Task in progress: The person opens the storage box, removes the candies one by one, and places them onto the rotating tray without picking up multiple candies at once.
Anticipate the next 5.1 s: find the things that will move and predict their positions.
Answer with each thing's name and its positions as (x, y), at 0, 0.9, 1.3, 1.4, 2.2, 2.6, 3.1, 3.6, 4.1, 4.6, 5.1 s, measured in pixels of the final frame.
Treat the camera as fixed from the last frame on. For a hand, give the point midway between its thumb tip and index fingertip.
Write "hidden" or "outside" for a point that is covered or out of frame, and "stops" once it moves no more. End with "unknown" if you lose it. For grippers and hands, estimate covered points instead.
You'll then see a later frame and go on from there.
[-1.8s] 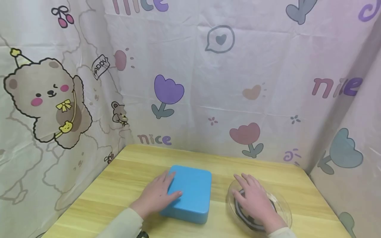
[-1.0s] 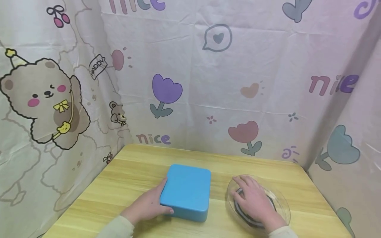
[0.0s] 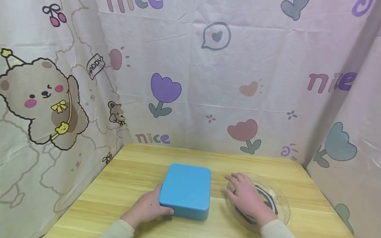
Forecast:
right hand: (222, 185) (190, 177) (182, 172) (179, 171) (171, 171) (172, 169) (173, 168) (171, 168) (172, 170) (172, 169) (177, 167)

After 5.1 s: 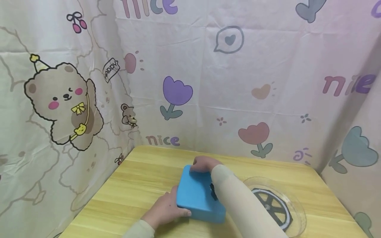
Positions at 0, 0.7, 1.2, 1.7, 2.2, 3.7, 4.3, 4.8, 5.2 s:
blue square box lid: (202, 188) (203, 188) (203, 188) (202, 188) (203, 188) (191, 174) (173, 172) (165, 172) (158, 173)
left hand: (181, 201) (182, 200) (182, 199) (181, 191) (182, 188) (168, 178) (152, 173) (147, 172) (143, 173)
right hand: (189, 169) (213, 173) (216, 172) (219, 183) (221, 193) (206, 175) (188, 177) (177, 179) (164, 182)

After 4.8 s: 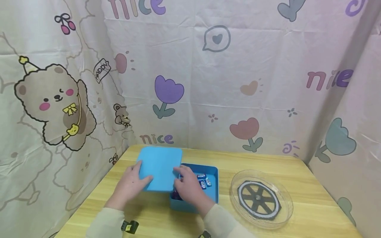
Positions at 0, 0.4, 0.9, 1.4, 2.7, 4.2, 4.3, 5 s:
blue square box lid: (158, 169) (151, 170) (146, 177) (147, 183) (145, 186) stops
left hand: (141, 169) (137, 171) (133, 178) (135, 185) (145, 180) (171, 184) stops
right hand: (170, 174) (158, 178) (146, 185) (144, 191) (145, 187) (190, 191) (191, 193) (192, 198)

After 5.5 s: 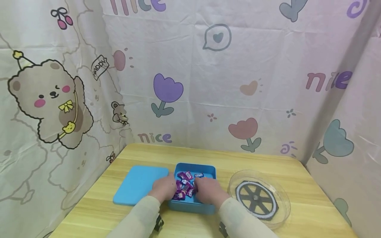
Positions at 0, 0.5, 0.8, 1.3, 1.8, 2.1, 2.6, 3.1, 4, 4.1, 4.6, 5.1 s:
purple wrapped candy: (198, 188) (207, 182) (225, 177) (243, 177) (245, 181) (244, 183) hidden hidden (246, 187) stops
right hand: (193, 194) (204, 187) (221, 182) (240, 181) (244, 184) (243, 186) (239, 183) (223, 180) (182, 190) (181, 191) (181, 194) (184, 193)

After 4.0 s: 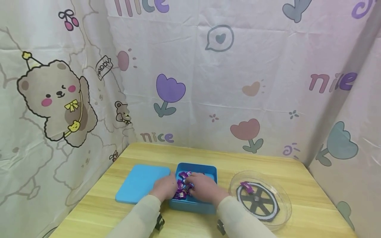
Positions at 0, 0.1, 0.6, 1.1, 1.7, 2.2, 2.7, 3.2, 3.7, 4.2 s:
purple wrapped candy: hidden hidden hidden (190, 187) (192, 186) (204, 176) (222, 169) (244, 168) (251, 176) (249, 180)
right hand: (183, 190) (182, 190) (182, 193) (185, 192) (189, 191) (200, 181) (220, 173) (243, 174) (250, 181) (249, 183)

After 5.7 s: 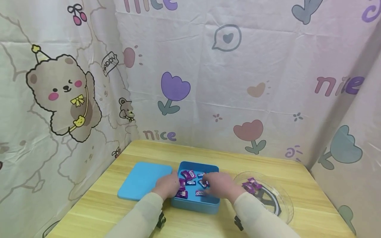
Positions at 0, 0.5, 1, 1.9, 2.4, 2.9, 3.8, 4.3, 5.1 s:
purple wrapped candy: (182, 184) (182, 184) (182, 184) (186, 185) (189, 185) (191, 183) (208, 176) (231, 176) (237, 188)
right hand: (200, 191) (192, 198) (183, 197) (182, 191) (184, 188) (187, 187) (206, 180) (231, 180) (236, 190)

